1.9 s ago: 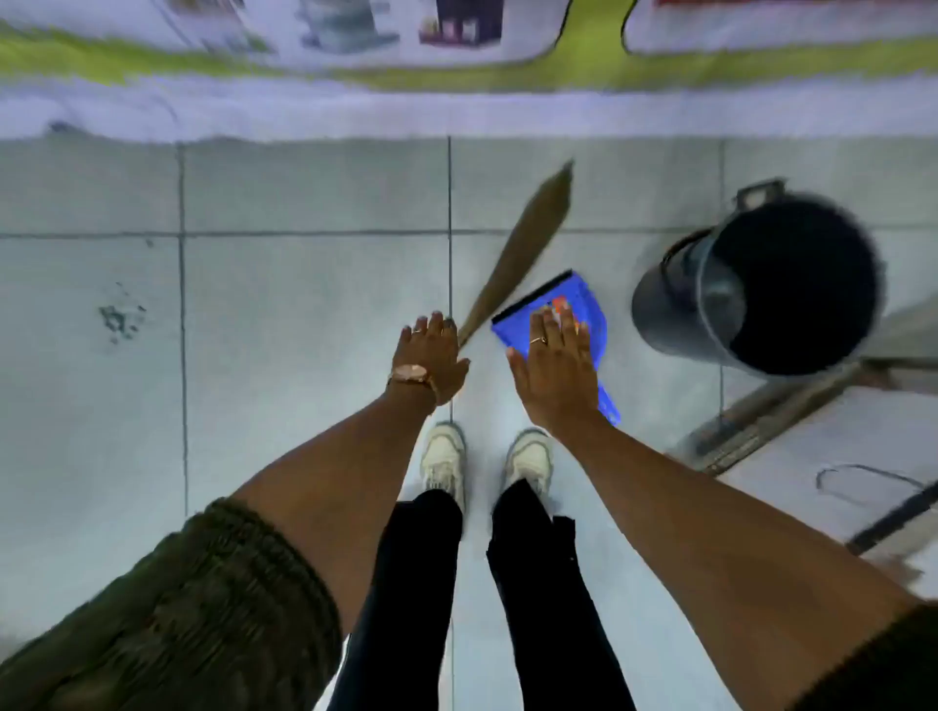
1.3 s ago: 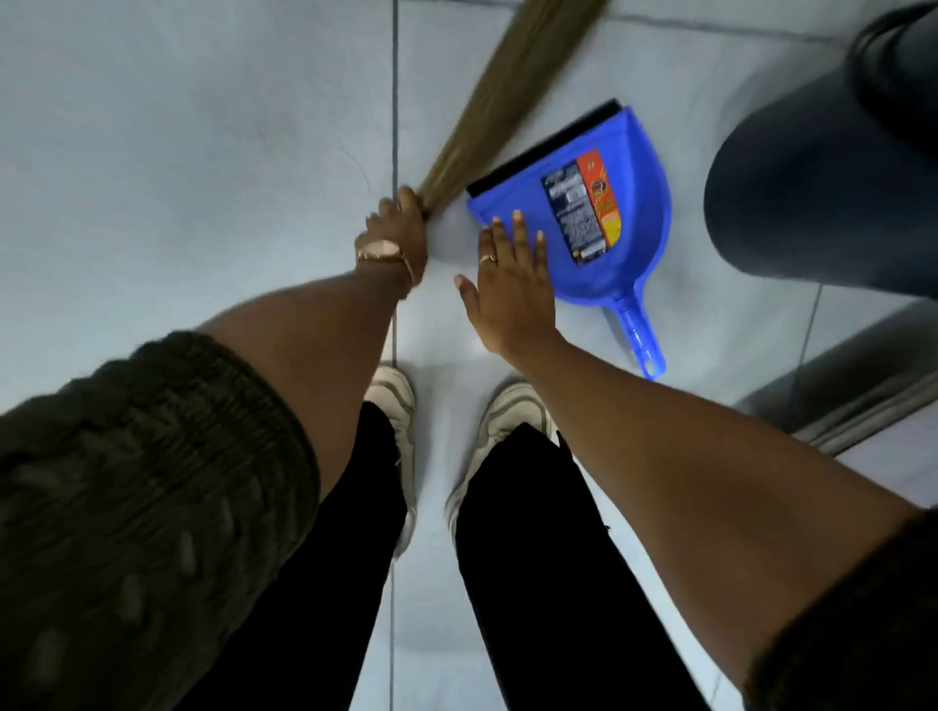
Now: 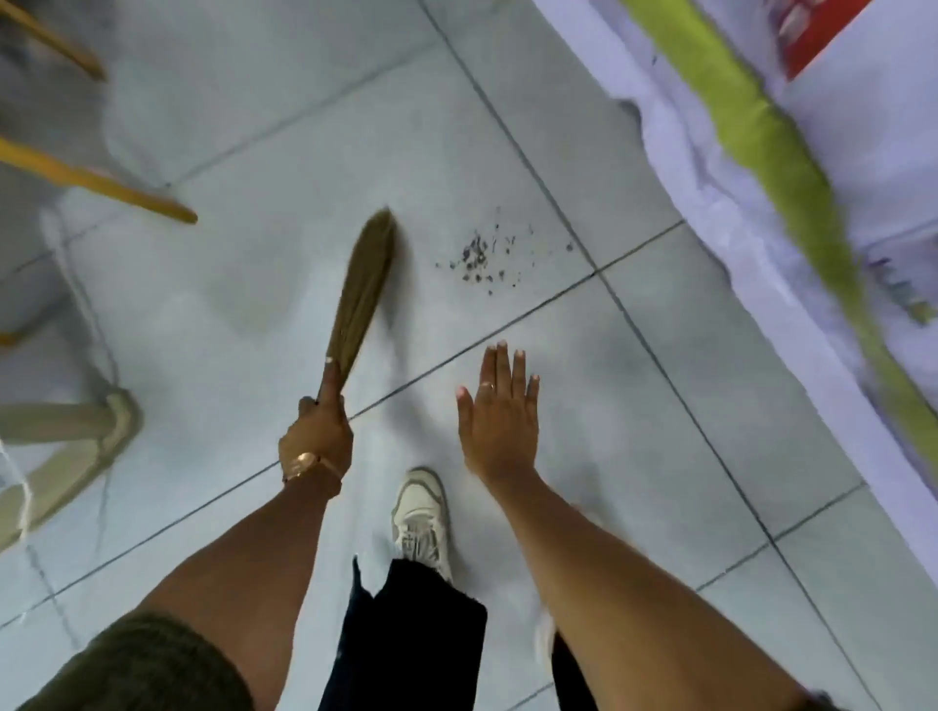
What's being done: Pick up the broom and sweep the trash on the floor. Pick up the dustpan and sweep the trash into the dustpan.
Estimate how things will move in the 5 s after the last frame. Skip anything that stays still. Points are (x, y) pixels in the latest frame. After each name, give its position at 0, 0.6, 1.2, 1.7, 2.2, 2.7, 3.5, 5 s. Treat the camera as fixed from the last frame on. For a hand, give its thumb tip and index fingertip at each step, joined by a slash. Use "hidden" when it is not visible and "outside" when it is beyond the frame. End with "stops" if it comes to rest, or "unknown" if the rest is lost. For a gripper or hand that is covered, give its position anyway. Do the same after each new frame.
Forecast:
grass broom with green checked handle: (356, 308) (471, 281) (540, 331) (479, 260) (466, 163) (468, 202) (646, 466) outside
small pile of brown crumbs: (478, 258) (502, 260) (496, 250) (480, 237) (475, 221) (475, 238) (475, 247) (475, 247)
left hand: (339, 395)/(324, 352) (445, 370)/(442, 333) (467, 378)/(477, 345) (425, 321)/(428, 291) (433, 244)/(427, 208) (435, 257)/(438, 231) (530, 518)/(499, 451) outside
right hand: (466, 384)/(497, 345) (505, 382)/(517, 350) (517, 370)/(535, 340) (503, 359)/(520, 330) (510, 317)/(532, 282) (525, 343)/(543, 307) (673, 605)/(709, 539) outside

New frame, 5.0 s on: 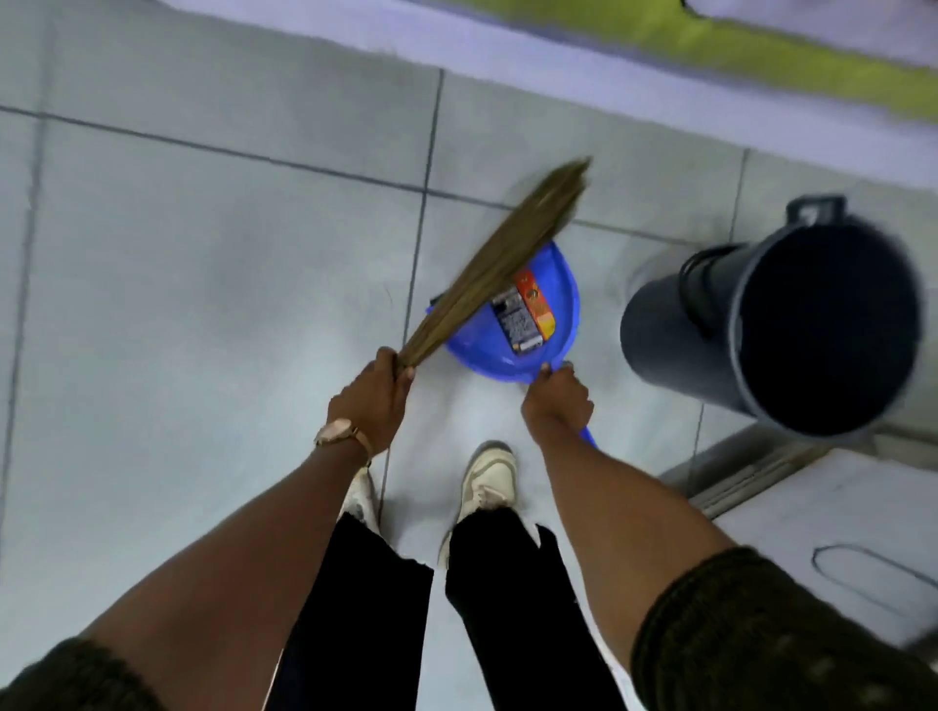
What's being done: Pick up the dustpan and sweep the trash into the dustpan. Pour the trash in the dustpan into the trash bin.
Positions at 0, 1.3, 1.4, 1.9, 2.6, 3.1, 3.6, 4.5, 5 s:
grass broom with green checked handle: (472, 289) outside outside outside outside outside hidden hidden outside
blue plastic dustpan: (519, 318) outside outside outside outside outside outside hidden hidden
small pile of brown crumbs: outside outside outside outside (53, 206) (85, 207) outside (828, 194) outside
left hand: (412, 366)/(397, 373) outside outside outside outside outside outside unknown
right hand: (549, 368)/(558, 373) outside outside outside (19, 209)/outside (26, 241)/(80, 211) outside unknown

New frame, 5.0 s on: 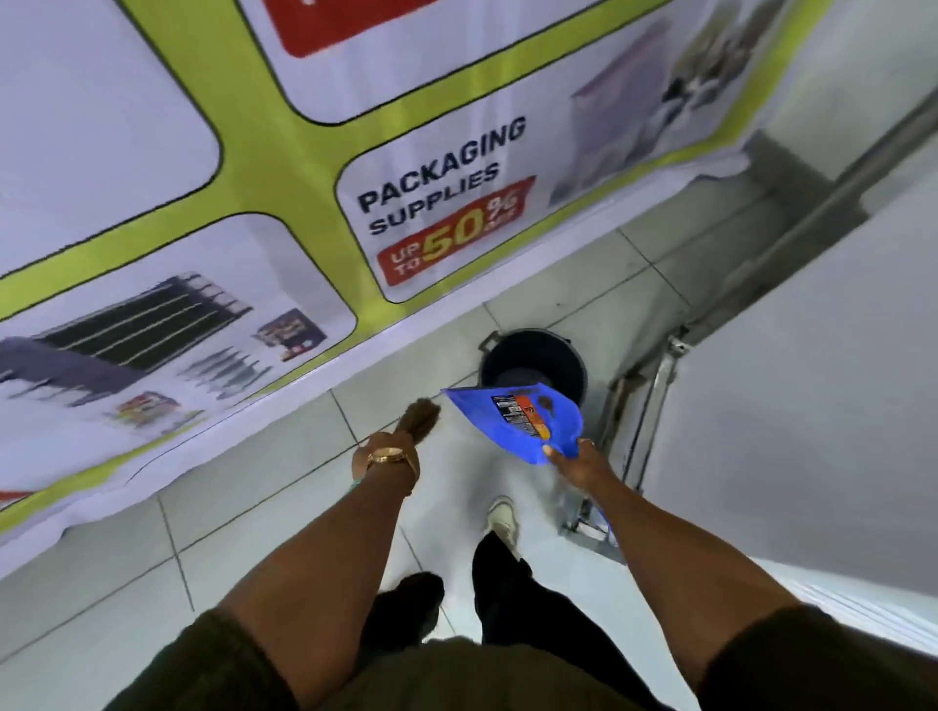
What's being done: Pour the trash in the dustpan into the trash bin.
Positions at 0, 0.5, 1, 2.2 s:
grass broom with green checked handle: (415, 424) (443, 407) (417, 409) (359, 445)
blue plastic dustpan: (522, 416) (528, 369) (537, 355) (432, 431)
left hand: (398, 461)/(402, 436) (418, 434)/(421, 412) (400, 442)/(403, 420) (342, 501)/(335, 501)
right hand: (544, 453)/(554, 455) (557, 376)/(565, 409) (554, 371)/(544, 409) (458, 485)/(470, 472)

